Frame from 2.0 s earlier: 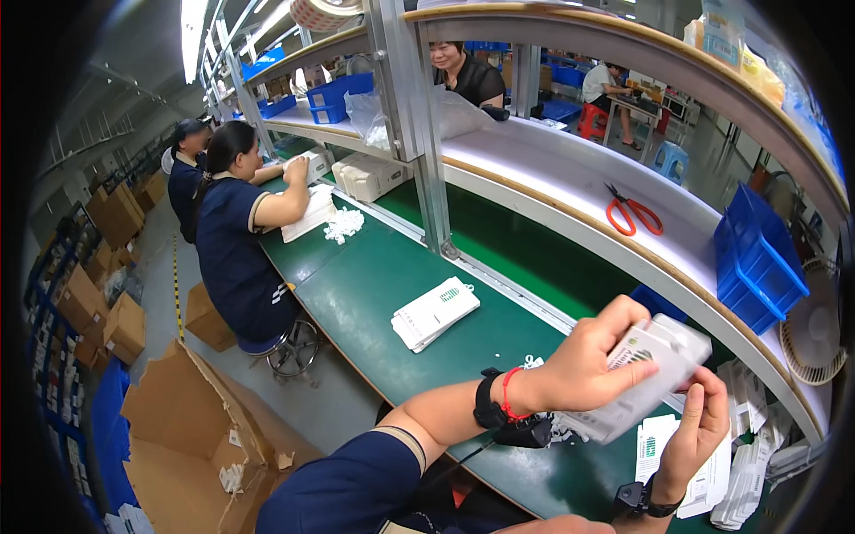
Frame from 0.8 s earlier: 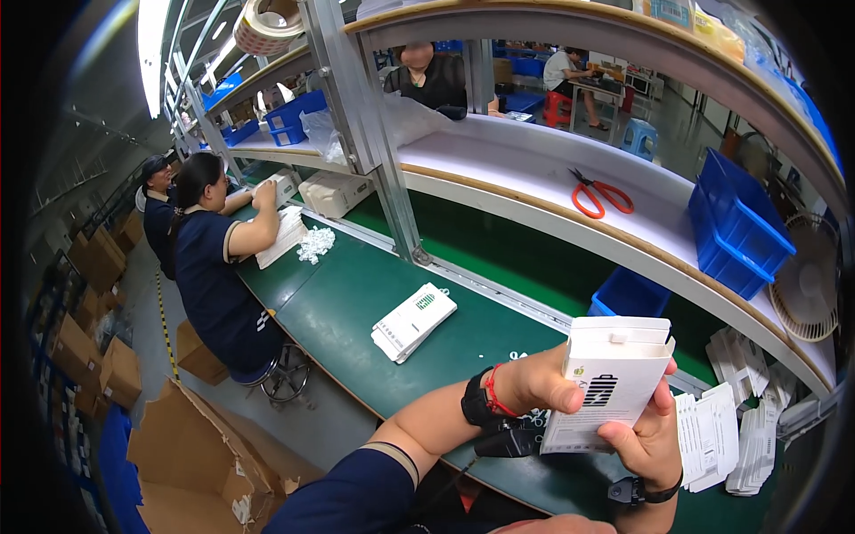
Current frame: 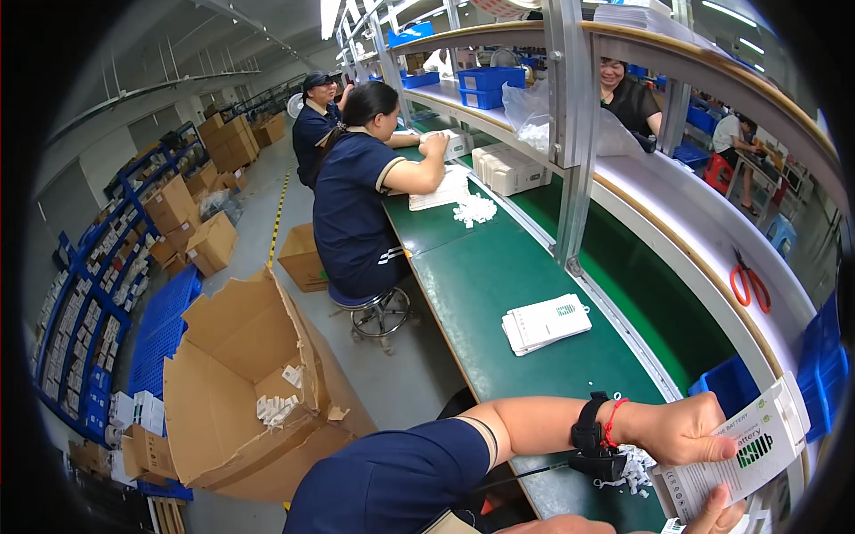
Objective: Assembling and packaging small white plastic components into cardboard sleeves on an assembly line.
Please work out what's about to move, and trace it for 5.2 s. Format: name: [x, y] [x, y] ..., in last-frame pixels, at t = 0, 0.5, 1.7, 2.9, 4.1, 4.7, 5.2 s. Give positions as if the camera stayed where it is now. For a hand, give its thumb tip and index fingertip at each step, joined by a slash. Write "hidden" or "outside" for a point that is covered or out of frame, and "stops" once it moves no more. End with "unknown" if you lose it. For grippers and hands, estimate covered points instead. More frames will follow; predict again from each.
white cardboard battery sleeve: [737, 451] [716, 482] [709, 477] [712, 469] [731, 413] [732, 437] [732, 434]
left hand: [732, 456]/[700, 461] [711, 490]/[681, 470] [718, 474]/[683, 463] [721, 472]/[687, 460] [714, 462]/[759, 349] [702, 472]/[757, 416] [688, 465]/[747, 437]
right hand: [716, 491]/[703, 490] [719, 496]/[719, 488] [719, 494]/[719, 480] [703, 487]/[705, 478] [693, 469]/[703, 456] [739, 477]/[766, 434] [721, 468]/[734, 449]

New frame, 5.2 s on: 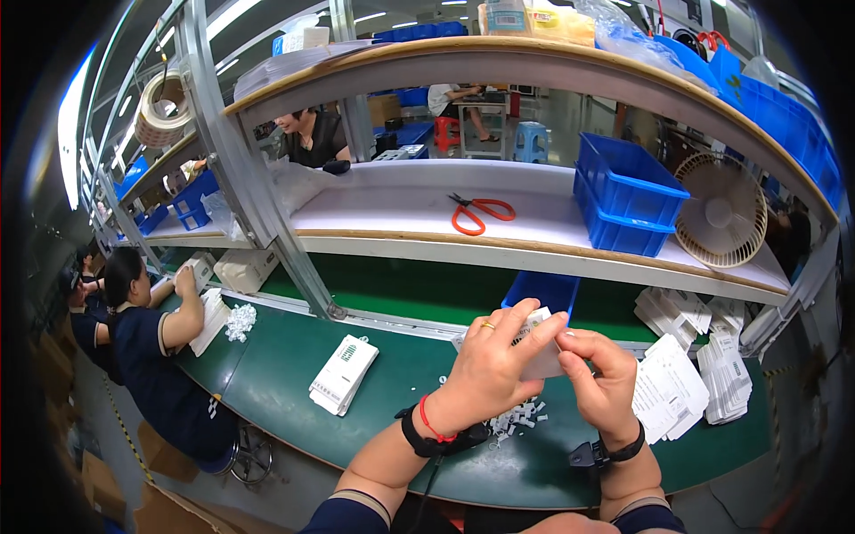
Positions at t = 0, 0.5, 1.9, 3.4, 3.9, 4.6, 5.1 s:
white cardboard battery sleeve: [529, 340] [536, 346] [374, 339] [302, 374] stops
left hand: [538, 377]/[562, 319] [539, 383]/[559, 301] [399, 354]/[356, 313] [369, 432]/[355, 416] [374, 426]/[354, 404] unknown
right hand: [564, 358]/[561, 337] [591, 340]/[594, 340] [570, 321]/[580, 274] [604, 324]/[608, 339] [588, 330]/[594, 344] [569, 328]/[585, 335] [625, 373]/[639, 352]

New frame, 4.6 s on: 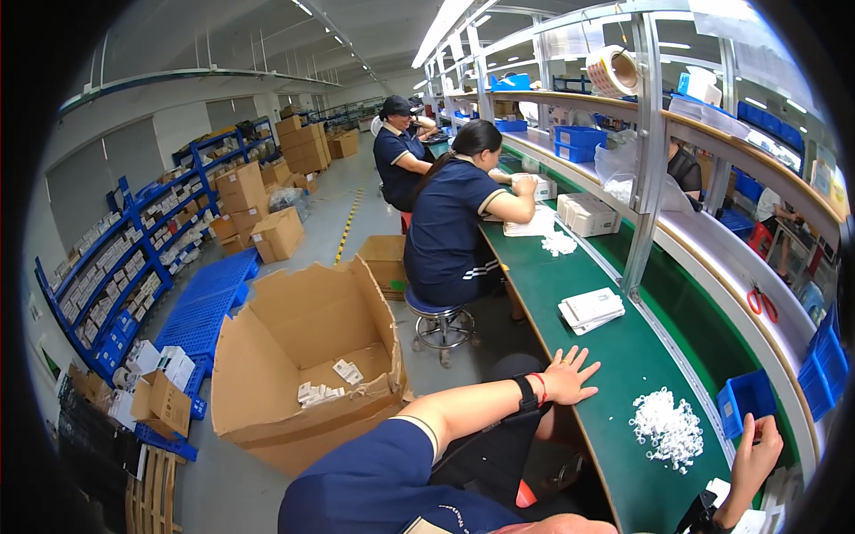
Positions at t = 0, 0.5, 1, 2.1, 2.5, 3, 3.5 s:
white cardboard battery sleeve: hidden hidden hidden outside [764, 449] [728, 395] [728, 403]
small white plastic hook: hidden hidden hidden [707, 398] [734, 388] [723, 380] [725, 388]
right hand: [752, 422]/[753, 437] [723, 518]/[741, 514] [704, 523]/[729, 517] [715, 533]/[734, 527] [778, 448]/[800, 426] [726, 395]/[733, 380] [726, 402]/[732, 397]

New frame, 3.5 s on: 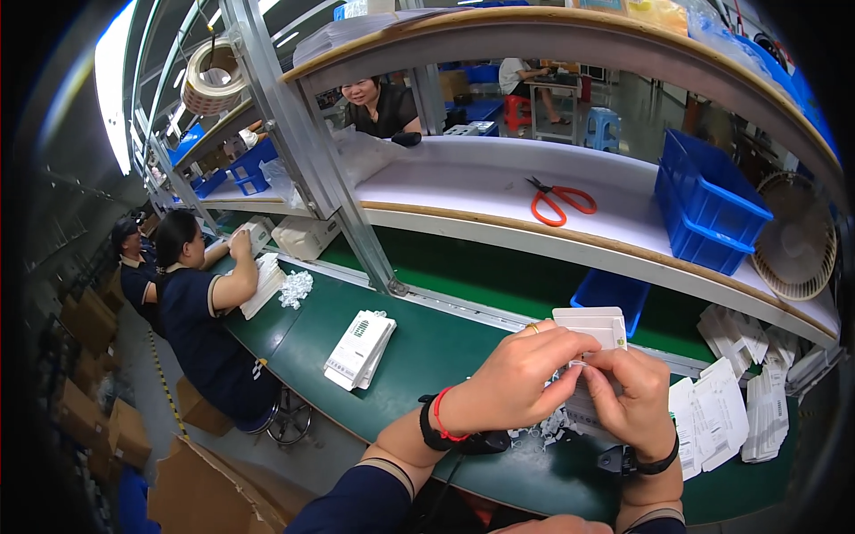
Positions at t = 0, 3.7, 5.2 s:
left hand: [577, 371]/[594, 348] [571, 371]/[580, 360] [568, 372]/[577, 361]

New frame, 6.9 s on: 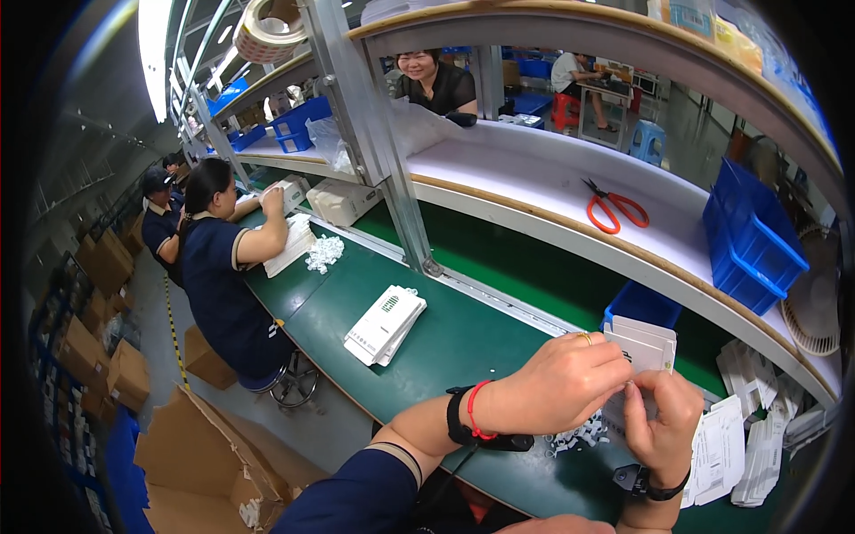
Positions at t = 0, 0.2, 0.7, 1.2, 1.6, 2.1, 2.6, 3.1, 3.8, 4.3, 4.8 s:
small white plastic hook: hidden hidden hidden hidden hidden hidden hidden [633, 373] [624, 328] hidden hidden
left hand: [620, 389]/[623, 380] [622, 387]/[625, 377] [624, 388]/[624, 380] [620, 389]/[624, 379] [617, 389]/[623, 381] [621, 389]/[624, 379] [626, 390]/[624, 381] [622, 375]/[624, 369] [615, 331]/[614, 332] [633, 340]/[628, 341] [636, 354]/[631, 352]
right hand: [636, 392]/[643, 392] [638, 388]/[645, 389] [637, 391]/[644, 389] [639, 389]/[644, 388] [638, 390]/[644, 389] [639, 389]/[645, 388] [640, 390]/[645, 389] [643, 381]/[644, 374] [625, 374]/[636, 326] [634, 381]/[641, 335] [656, 396]/[654, 352]

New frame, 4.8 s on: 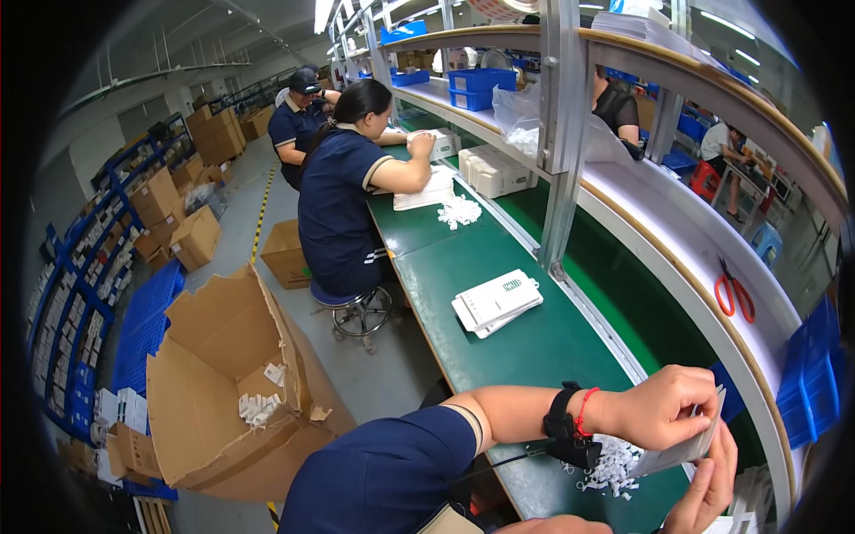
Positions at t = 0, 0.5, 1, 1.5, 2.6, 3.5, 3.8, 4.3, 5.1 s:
white cardboard battery sleeve: [684, 443] [667, 468] [656, 458] [675, 435] [695, 429] stops
left hand: [704, 419]/[701, 416] [692, 475]/[724, 420] [695, 463]/[692, 426] [698, 389]/[744, 378] [690, 423]/[699, 423] [691, 424]/[705, 421] [693, 429]/[705, 430] [699, 431]/[701, 438] [697, 433]/[701, 438]
right hand: [702, 463]/[717, 424] [703, 472]/[722, 469] [712, 465]/[728, 458] [676, 462]/[675, 439] [672, 461]/[668, 455] [666, 464]/[665, 458] [668, 466]/[665, 459] stops

